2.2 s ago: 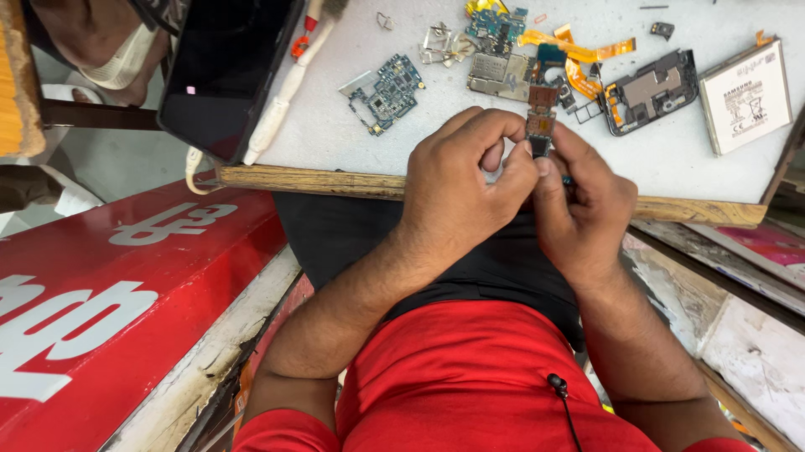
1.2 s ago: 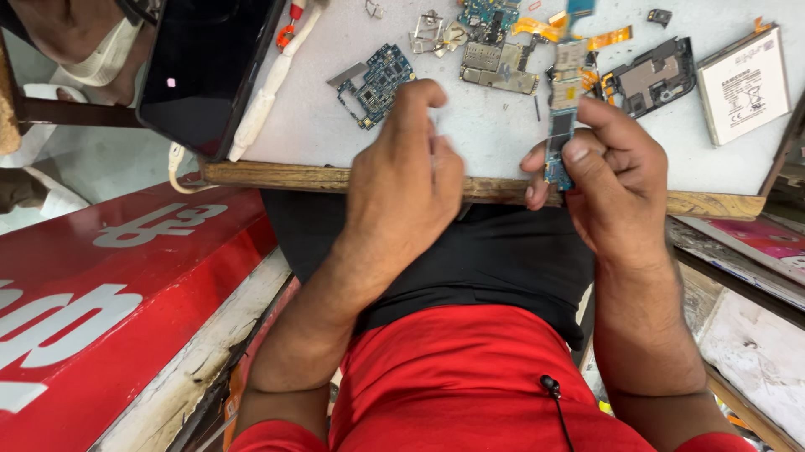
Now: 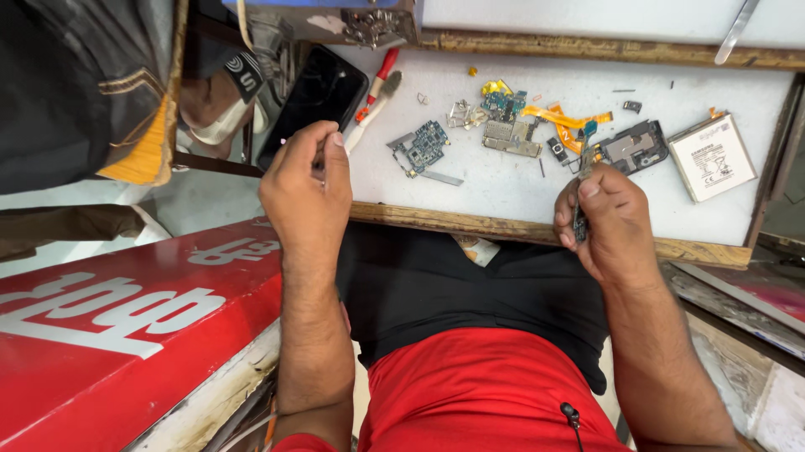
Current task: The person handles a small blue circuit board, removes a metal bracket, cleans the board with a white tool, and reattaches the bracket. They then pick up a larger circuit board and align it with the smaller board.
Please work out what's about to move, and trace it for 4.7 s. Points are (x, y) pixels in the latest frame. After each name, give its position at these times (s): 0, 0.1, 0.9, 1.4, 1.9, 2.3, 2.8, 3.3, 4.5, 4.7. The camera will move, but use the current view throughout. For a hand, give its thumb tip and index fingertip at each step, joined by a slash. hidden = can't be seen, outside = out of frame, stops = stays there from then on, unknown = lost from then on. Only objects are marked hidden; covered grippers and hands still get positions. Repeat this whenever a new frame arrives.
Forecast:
long narrow blue circuit board: (584, 180) (583, 179) (563, 155) (555, 149) (544, 156) (544, 158) (563, 163) (573, 178) (590, 195) (597, 189)
white toothbrush: (366, 121) (366, 121) (419, 164) (463, 200) (479, 224) (489, 238) (475, 184) (457, 118) (535, 228) (538, 245)
clear spray bottle: hidden hidden outside (496, 215) (512, 236) (510, 246) (528, 39) outside hidden hidden
left hand: (336, 138)/(328, 125) (352, 135)/(341, 118) outside (503, 240)/(519, 141) (524, 253)/(543, 175) (521, 264)/(535, 189) (538, 76)/outside (461, 140)/(457, 85) (526, 262)/(567, 226) (528, 267)/(577, 231)
right hand: (590, 180)/(580, 199) (589, 180)/(582, 200) (567, 193)/(557, 129) (560, 201)/(550, 132) (557, 215)/(546, 136) (555, 213)/(544, 138) (598, 166)/(550, 138) (617, 150)/(574, 170) (624, 171)/(582, 170) (634, 176)/(590, 169)

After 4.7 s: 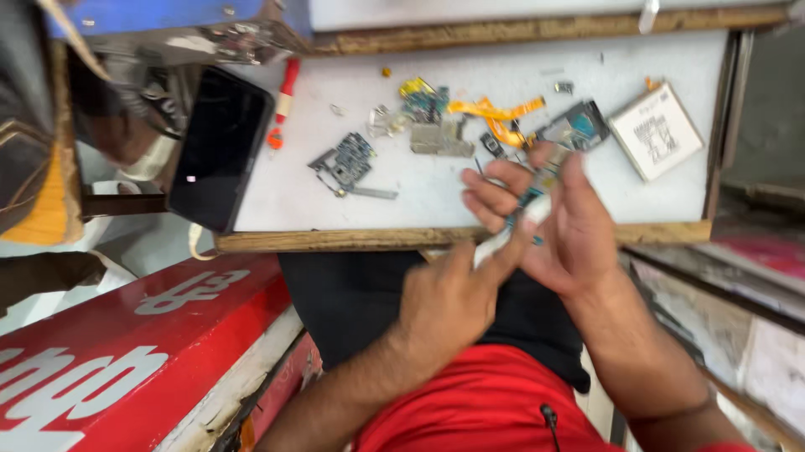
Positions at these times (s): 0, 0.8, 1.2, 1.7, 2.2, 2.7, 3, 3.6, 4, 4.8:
long narrow blue circuit board: (547, 176) (540, 168) (539, 164) (540, 182) (546, 174) (552, 171) (548, 171) (546, 169) (551, 163) (565, 159)
white toothbrush: (497, 242) (482, 237) (497, 223) (460, 238) (487, 233) (482, 247) (473, 260) (473, 256) (471, 267) (504, 259)
left hand: (491, 267)/(532, 224) (481, 269)/(513, 214) (488, 262)/(522, 198) (450, 281)/(452, 215) (481, 273)/(514, 217) (481, 279)/(516, 219) (476, 283)/(506, 226) (476, 276)/(502, 220) (475, 283)/(505, 232) (486, 281)/(520, 238)
right hand: (583, 157)/(537, 156) (568, 150)/(522, 149) (567, 147)/(523, 149) (584, 158)/(530, 161) (582, 153)/(541, 160) (592, 152)/(552, 146) (585, 152)/(543, 146) (585, 141)/(544, 139) (591, 136)/(552, 132) (607, 134)/(570, 135)

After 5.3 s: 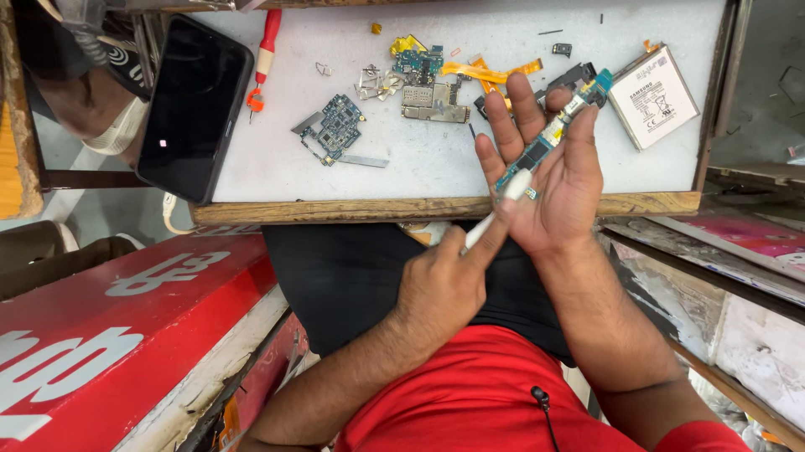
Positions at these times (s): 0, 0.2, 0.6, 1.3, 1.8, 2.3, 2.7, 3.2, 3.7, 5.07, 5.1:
long narrow blue circuit board: (552, 133) (549, 132) (547, 130) (549, 140) (549, 142) (551, 146) (545, 143) (551, 144) (548, 149) (545, 156) (544, 154)
white toothbrush: (479, 229) (486, 208) (488, 196) (495, 193) (494, 197) (494, 207) (460, 208) (470, 211) (485, 222) (464, 193) (468, 193)
left hand: (472, 254)/(509, 207) (478, 241)/(520, 192) (470, 235)/(519, 179) (513, 229)/(492, 175) (506, 224)/(492, 177) (512, 226)/(496, 179) (483, 210)/(473, 202) (462, 236)/(466, 183) (480, 244)/(514, 191) (490, 212)/(467, 171) (497, 210)/(474, 171)
right hand: (594, 112)/(556, 108) (591, 115)/(546, 118) (600, 114)/(535, 120) (597, 117)/(543, 128) (594, 122)/(544, 133) (597, 121)/(555, 142) (583, 128)/(550, 137) (613, 119)/(562, 157) (606, 113)/(558, 148) (597, 121)/(543, 132) (597, 120)/(543, 124)

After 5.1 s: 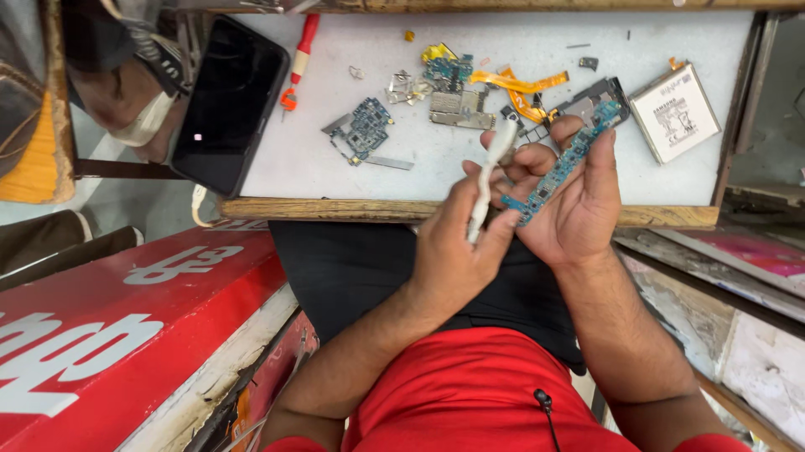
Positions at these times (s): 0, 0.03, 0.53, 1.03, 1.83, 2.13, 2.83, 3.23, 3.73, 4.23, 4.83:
long narrow blue circuit board: (565, 166) (564, 164) (554, 195) (552, 214) (553, 212) (562, 199) (580, 150) (599, 158) (594, 174) (578, 184) (559, 184)
white toothbrush: (482, 198) (485, 199) (495, 244) (506, 233) (505, 229) (473, 226) (490, 227) (492, 227) (514, 239) (485, 217) (294, 123)
left hand: (507, 218)/(485, 178) (514, 217)/(492, 177) (488, 262)/(520, 211) (495, 253)/(544, 213) (490, 256)/(541, 218) (501, 260)/(483, 205) (490, 255)/(524, 205) (497, 261)/(538, 213) (506, 264)/(549, 224) (466, 232)/(485, 189) (392, 171)/(373, 126)
right hand: (617, 134)/(563, 142) (618, 133)/(564, 134) (612, 133)/(580, 107) (587, 133)/(567, 157) (582, 126)/(578, 155) (624, 121)/(601, 143) (637, 123)/(587, 141) (660, 137)/(605, 162) (661, 151)/(597, 176) (653, 149)/(597, 175) (615, 152)/(584, 130)

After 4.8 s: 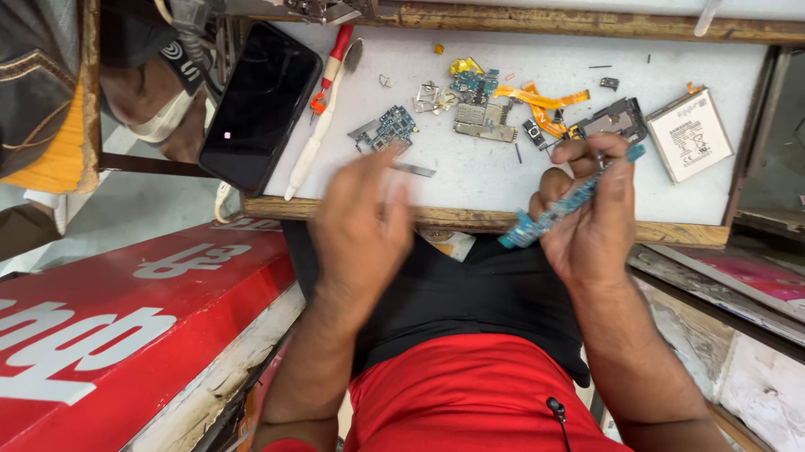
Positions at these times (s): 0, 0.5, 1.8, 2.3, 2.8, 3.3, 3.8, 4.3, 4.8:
long narrow blue circuit board: (572, 198) (515, 190) (507, 201) (519, 202) (519, 201) (516, 206) (512, 207) (514, 194) (532, 131)
left hand: (411, 178)/(397, 133) (458, 208)/(466, 155) (380, 165)/(378, 159) (455, 204)/(454, 191) (482, 204)/(484, 190) (458, 201)/(467, 188) (463, 204)/(468, 193) (449, 200)/(449, 189) (455, 194)/(456, 184)
right hand: (629, 170)/(599, 147) (553, 198)/(565, 172) (533, 225)/(549, 198) (537, 212)/(556, 193) (536, 218)/(550, 188) (542, 231)/(551, 200) (544, 229)/(551, 205) (535, 213)/(544, 182) (531, 177)/(534, 128)

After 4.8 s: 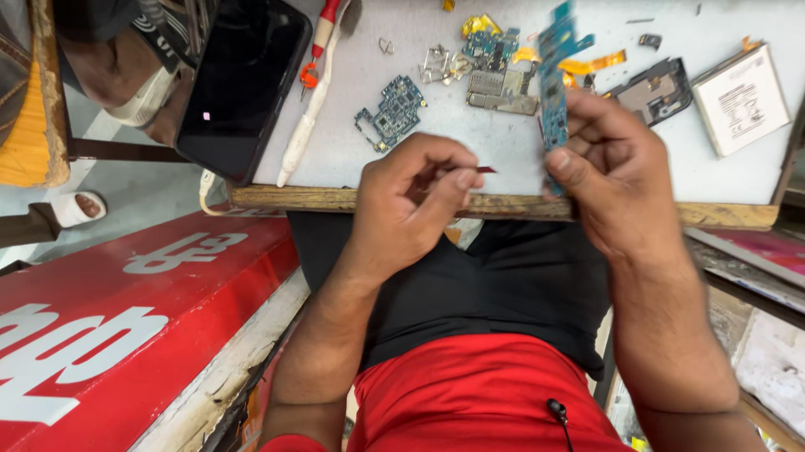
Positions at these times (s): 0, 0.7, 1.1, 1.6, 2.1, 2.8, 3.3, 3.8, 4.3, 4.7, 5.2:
long narrow blue circuit board: (553, 100) (579, 108) (577, 109) (573, 112) (578, 112) (614, 120) (633, 119) (642, 121) (649, 130) stops
left hand: (467, 175)/(467, 163) (508, 157)/(514, 145) (507, 162)/(509, 154) (504, 167)/(513, 154) (504, 171)/(512, 158) (518, 163)/(524, 149) (527, 173)/(532, 157) (524, 173)/(527, 155) (527, 176)/(530, 158) (531, 178)/(530, 165) (537, 186)/(537, 176)
right hand: (551, 153)/(554, 98) (542, 166)/(542, 121) (540, 165)/(547, 117) (543, 159)/(550, 113) (547, 158)/(554, 106) (541, 167)/(564, 120) (545, 163)/(567, 127) (554, 168)/(576, 128) (553, 170)/(577, 132) (552, 171)/(573, 139) (562, 178)/(581, 146)

